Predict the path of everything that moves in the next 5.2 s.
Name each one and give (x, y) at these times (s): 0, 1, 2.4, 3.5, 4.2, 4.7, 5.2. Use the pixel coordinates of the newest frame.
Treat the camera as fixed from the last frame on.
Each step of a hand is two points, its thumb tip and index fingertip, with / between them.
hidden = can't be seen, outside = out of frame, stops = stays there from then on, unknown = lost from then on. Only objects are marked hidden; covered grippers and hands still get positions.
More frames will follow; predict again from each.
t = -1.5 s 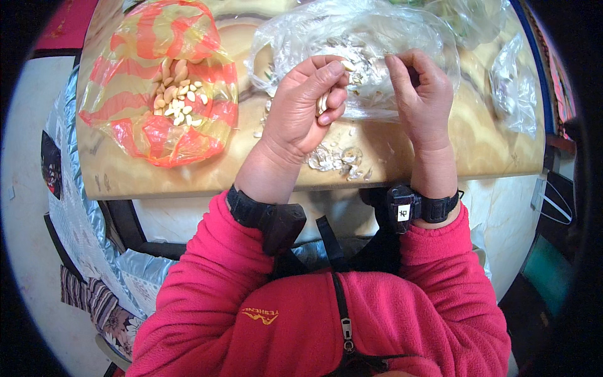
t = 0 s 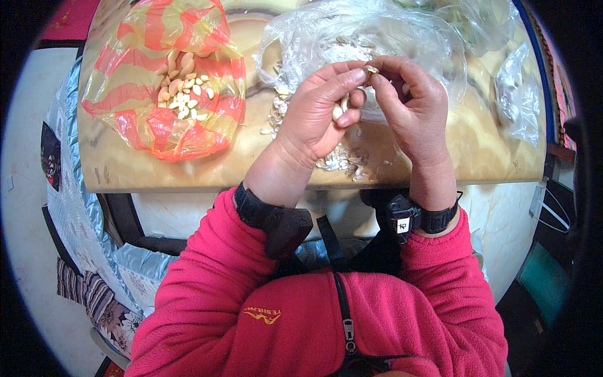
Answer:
small garlic clove: (370, 70) (355, 88) (367, 95) (374, 77) (339, 81) (336, 73) (332, 56)
handful of garlic cloves: (340, 107) (340, 114) (341, 116) (340, 114) hidden hidden (315, 92)
left hand: (353, 73)/(364, 67) (353, 85)/(362, 86) (358, 93)/(366, 88) (363, 78)/(372, 77) (332, 82)/(335, 77) (319, 68)/(332, 69) (316, 62)/(330, 52)
right hand: (376, 77)/(374, 65) (364, 92)/(362, 80) (370, 103)/(370, 88) (380, 69)/(381, 78) (343, 88)/(342, 88) (348, 81)/(348, 89) (374, 66)/(374, 71)

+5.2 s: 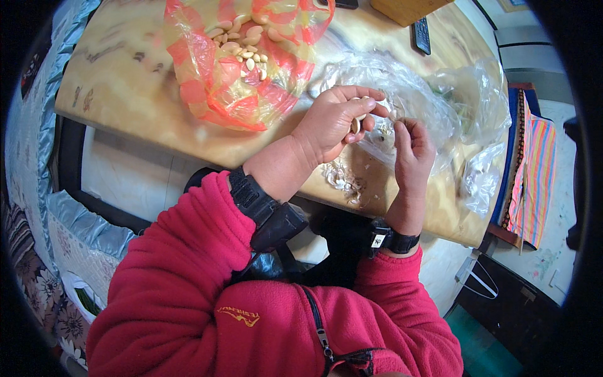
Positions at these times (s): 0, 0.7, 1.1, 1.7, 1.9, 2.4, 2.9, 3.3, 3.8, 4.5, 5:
small garlic clove: (383, 105) (378, 126) (393, 127) (389, 127) (384, 131) (387, 136) (389, 139) (388, 138) (387, 123) (385, 128) (378, 122)
handful of garlic cloves: (356, 123) (361, 135) (364, 142) (361, 140) hidden hidden hidden (361, 146) (356, 138) hidden hidden
left hand: (372, 102)/(382, 100) (379, 104)/(391, 119) (387, 118)/(392, 121) (387, 117)/(385, 120) (387, 123)/(383, 123) (390, 129)/(388, 128) (391, 132)/(389, 131) (388, 127)/(388, 131) (383, 119)/(387, 122) (383, 126)/(383, 122) (375, 123)/(375, 120)
right hand: (401, 124)/(398, 127) (373, 129)/(385, 121) (390, 127)/(400, 123) (393, 133)/(392, 127) (390, 136)/(388, 131) (392, 140)/(389, 139) (395, 140)/(393, 139) (394, 138)/(392, 140) (406, 133)/(403, 135) (387, 132)/(387, 130) (380, 128)/(381, 130)

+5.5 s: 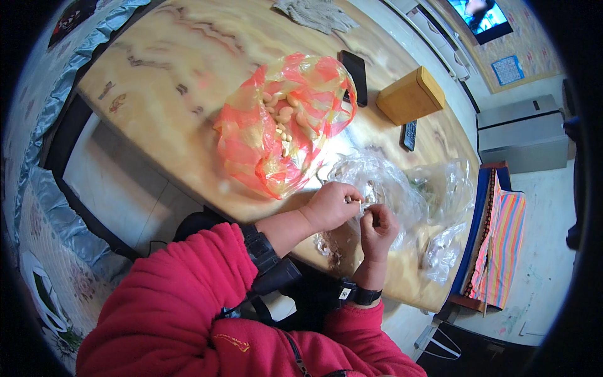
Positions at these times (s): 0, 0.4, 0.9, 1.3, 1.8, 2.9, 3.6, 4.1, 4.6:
small garlic clove: (362, 207) (368, 201) (373, 212) (372, 210) (369, 210) (367, 212) (373, 216) (373, 215) (370, 208)
left hand: (359, 205)/(360, 202) (365, 200)/(368, 199) (371, 212)/(372, 208) (371, 211)/(373, 207) (368, 212)/(369, 210) (368, 212)/(372, 208) (370, 212)/(374, 210) (371, 215)/(372, 211) (368, 212)/(367, 208)
right hand: (370, 212)/(369, 213) (383, 211)/(380, 216) (377, 215)/(378, 210) (376, 216)/(376, 214) (370, 217)/(371, 216) (369, 215)/(368, 216) (378, 214)/(376, 217) stops

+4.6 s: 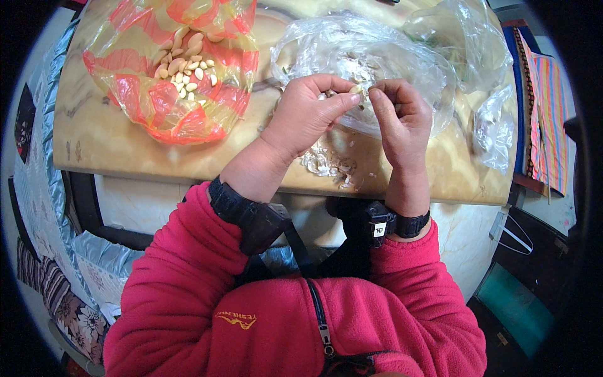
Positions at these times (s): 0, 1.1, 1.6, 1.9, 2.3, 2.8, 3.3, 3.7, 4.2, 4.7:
right hand: (375, 91)/(374, 94) (369, 103)/(370, 105) (372, 103)/(372, 107) (375, 102)/(373, 105) (373, 102)/(370, 105) (389, 104)/(383, 106) (366, 101)/(372, 94) (381, 98)/(382, 100) (370, 99)/(374, 92) (384, 94)/(385, 96)

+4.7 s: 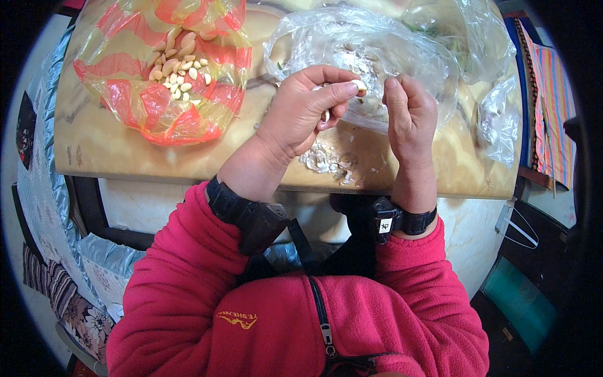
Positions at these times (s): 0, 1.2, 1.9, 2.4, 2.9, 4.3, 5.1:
small garlic clove: (358, 85) (362, 91) (360, 91) (361, 96) (357, 88) stops
left hand: (352, 87)/(355, 79) (361, 95)/(358, 90) (357, 92)/(355, 89) (352, 92)/(364, 88) (349, 87)/(355, 82) (349, 88)/(362, 81) (358, 98)/(365, 84)
right hand: (383, 86)/(385, 88) (369, 97)/(371, 95) (369, 98)/(369, 93) (380, 93)/(378, 97) (369, 96)/(372, 86) (367, 91)/(370, 91) (369, 93)/(372, 93)

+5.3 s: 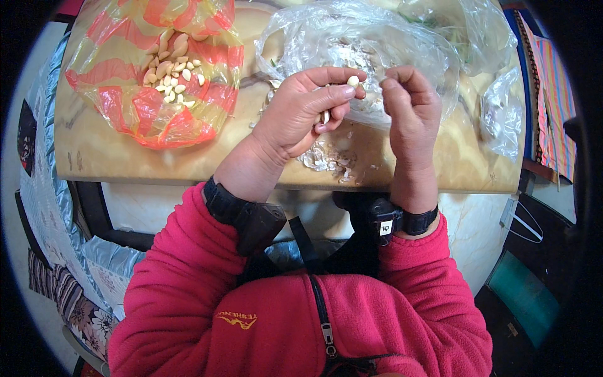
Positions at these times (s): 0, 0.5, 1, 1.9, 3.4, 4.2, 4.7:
right hand: (387, 81)/(385, 87) (376, 81)/(377, 79) (364, 87)/(365, 83) (367, 91)/(368, 91) (368, 93)/(367, 86) (368, 96)/(371, 99) (377, 87)/(376, 90)

